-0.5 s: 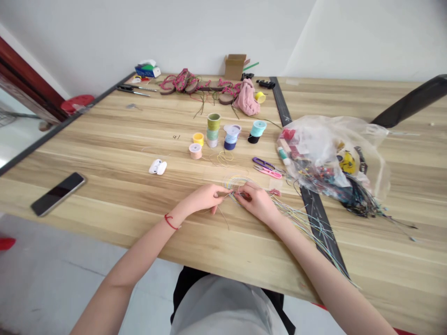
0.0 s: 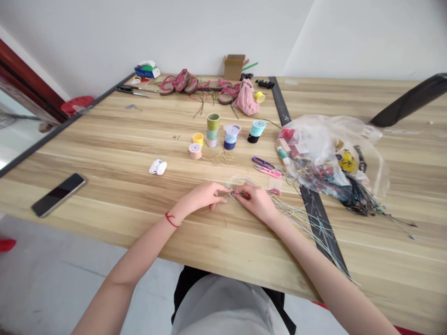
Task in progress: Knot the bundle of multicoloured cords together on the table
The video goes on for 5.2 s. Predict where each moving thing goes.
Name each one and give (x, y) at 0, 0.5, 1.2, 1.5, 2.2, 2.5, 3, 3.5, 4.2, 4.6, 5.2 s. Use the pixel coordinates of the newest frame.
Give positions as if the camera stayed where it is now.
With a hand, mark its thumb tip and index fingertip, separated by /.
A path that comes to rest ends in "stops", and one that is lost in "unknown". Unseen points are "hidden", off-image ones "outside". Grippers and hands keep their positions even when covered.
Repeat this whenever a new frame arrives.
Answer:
bundle of multicoloured cords: (235, 190) (235, 190) (237, 192) (239, 192) (238, 194) (237, 193) (237, 194) (235, 197) (244, 201) (242, 200) (241, 197)
left hand: (228, 201)/(233, 190) (230, 203)/(234, 192) (230, 204)/(236, 197) (230, 208)/(236, 194) (229, 207)/(235, 192) (230, 208)/(230, 200) (228, 233)/(217, 229) (192, 239)/(195, 235) (229, 210)/(236, 209) (229, 209)/(232, 208) (229, 207)/(229, 208)
right hand: (235, 194)/(236, 198) (236, 192)/(236, 196) (239, 195)/(238, 198) (240, 195)/(237, 198) (240, 195)/(240, 198) (240, 195)/(239, 198) (240, 195)/(240, 199) (239, 197)/(245, 201) (251, 194)/(259, 209) (246, 193)/(252, 209) (252, 192)/(258, 207)

